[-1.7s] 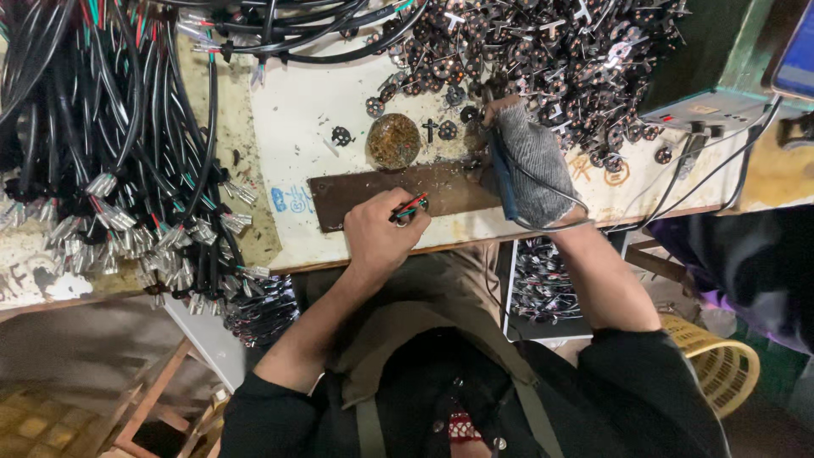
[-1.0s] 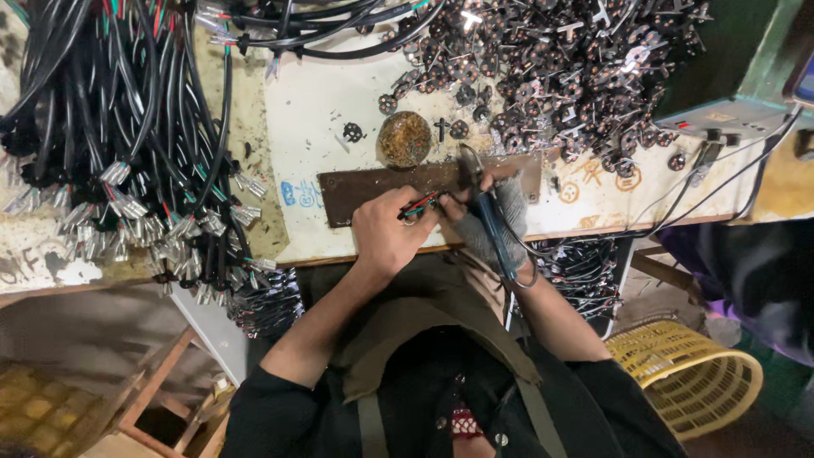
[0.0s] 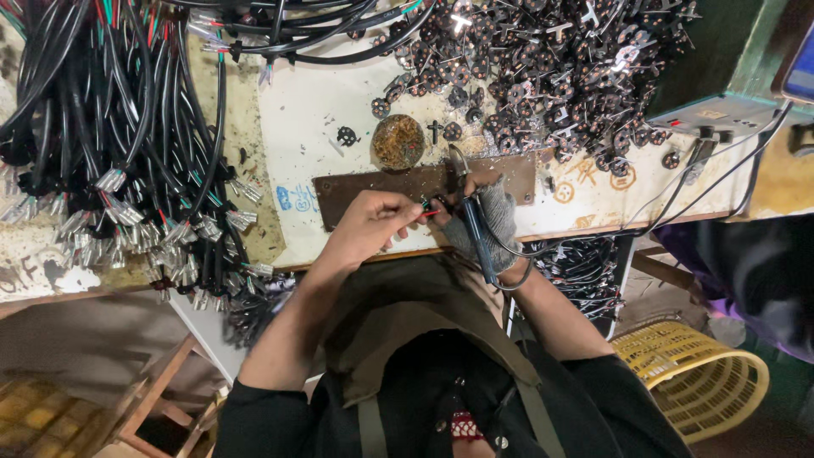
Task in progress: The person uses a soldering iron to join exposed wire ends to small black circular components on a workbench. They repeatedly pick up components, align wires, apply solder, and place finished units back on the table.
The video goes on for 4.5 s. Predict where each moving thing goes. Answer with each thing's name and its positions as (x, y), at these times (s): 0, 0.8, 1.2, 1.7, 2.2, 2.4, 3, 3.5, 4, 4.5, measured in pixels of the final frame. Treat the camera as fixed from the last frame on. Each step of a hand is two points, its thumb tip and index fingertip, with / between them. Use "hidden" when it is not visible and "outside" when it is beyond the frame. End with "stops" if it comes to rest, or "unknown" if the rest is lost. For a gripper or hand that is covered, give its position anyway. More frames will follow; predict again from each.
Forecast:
blue-handled soldering iron: (473, 219) (479, 222) (475, 237) (470, 232) (464, 232) (479, 257) (473, 261) (476, 259) (478, 259) (485, 259)
black cable with red and green wires: (422, 211) (404, 220) (408, 219) (408, 220) (412, 216) stops
left hand: (420, 211)/(422, 222) (428, 214)/(423, 210) (422, 206)/(417, 205) (427, 223)/(418, 220) (423, 215)/(412, 216) stops
right hand: (437, 207)/(467, 191) (435, 214)/(474, 193) (448, 216)/(468, 203) (433, 229)/(461, 206) (444, 224)/(474, 203) (460, 238)/(471, 230) (458, 239)/(465, 235) (462, 241)/(472, 232) (463, 241)/(472, 235) (467, 236)/(475, 228)

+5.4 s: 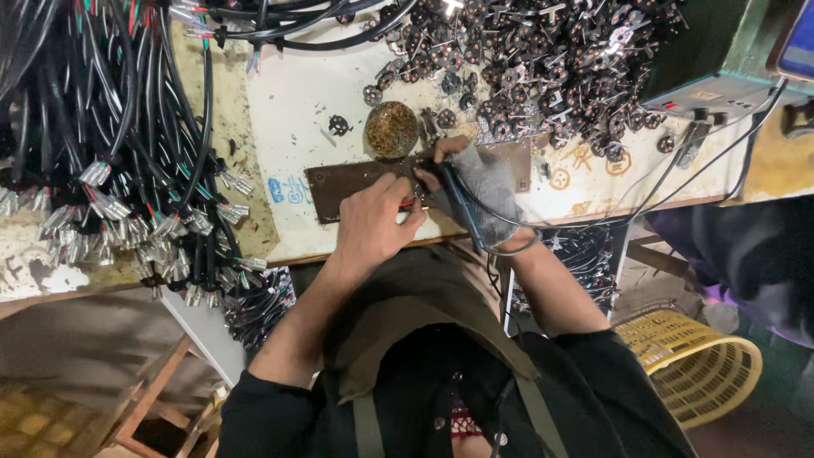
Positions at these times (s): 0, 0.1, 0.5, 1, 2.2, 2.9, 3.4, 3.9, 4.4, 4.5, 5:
blue-handled soldering iron: (453, 188) (491, 189) (490, 207) (490, 190) (470, 212) (501, 204) (491, 208) (490, 213) (483, 212) (483, 215) (463, 215)
black cable with red and green wires: hidden hidden hidden hidden hidden (420, 241) (402, 218) (399, 220) (393, 216) (370, 195) (375, 189)
small black circular component: (417, 165) hidden hidden hidden (430, 187) (430, 187) (430, 187) (430, 187) (430, 187) (430, 187) (432, 193)
left hand: (421, 204)/(405, 200) (421, 203)/(405, 203) (420, 202)/(403, 202) (411, 198)/(391, 188) (173, 151)/(166, 162) (424, 269)/(413, 249) (419, 201)/(414, 197) (416, 210)/(414, 202) (416, 207)/(407, 198) (387, 181)/(379, 178) (402, 185)/(388, 187)
right hand: (454, 149)/(459, 153) (469, 156)/(481, 150) (498, 170)/(482, 180) (461, 163)/(485, 148) (427, 198)/(465, 183) (458, 192)/(492, 176) (440, 203)/(481, 182) (440, 206)/(479, 189) (438, 201)/(475, 186) (441, 198)/(479, 186) (431, 207)/(458, 189)

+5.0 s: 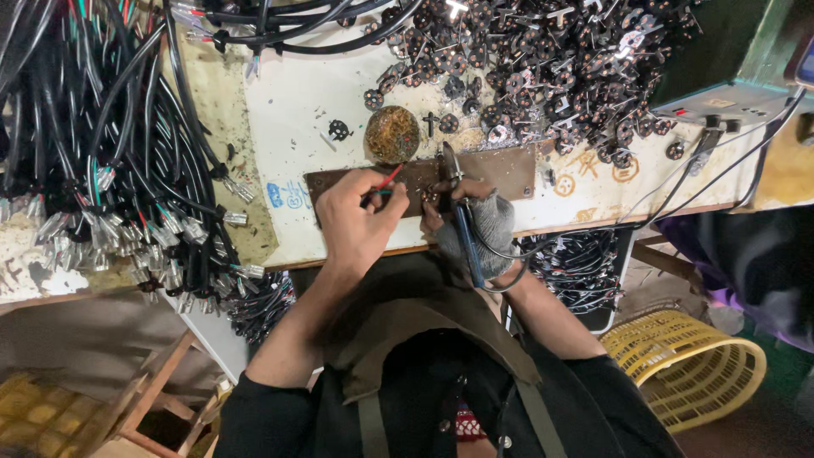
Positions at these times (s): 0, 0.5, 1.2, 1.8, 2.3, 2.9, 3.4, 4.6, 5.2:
blue-handled soldering iron: (463, 219) (492, 248) (469, 258) (504, 246) (478, 258) (477, 258) (493, 233) (482, 205) (480, 212)
black cable with red and green wires: (374, 193) (399, 214) (407, 205) (412, 205) (410, 205) (412, 205) (414, 207) (409, 217) (393, 211)
left hand: (400, 189)/(387, 191) (424, 207)/(415, 202) (427, 203)/(415, 201) (429, 203)/(413, 203) (432, 204)/(413, 203) (429, 203)/(414, 204) (430, 205)/(418, 204) (421, 209)/(418, 202) (403, 192)/(398, 201)
right hand: (431, 211)/(457, 193) (472, 227)/(486, 218) (453, 236)/(464, 232) (474, 219)/(483, 223) (464, 233)/(471, 241) (458, 239)/(471, 233) (458, 217)/(467, 206) (436, 201)/(473, 176) (434, 203)/(474, 183)

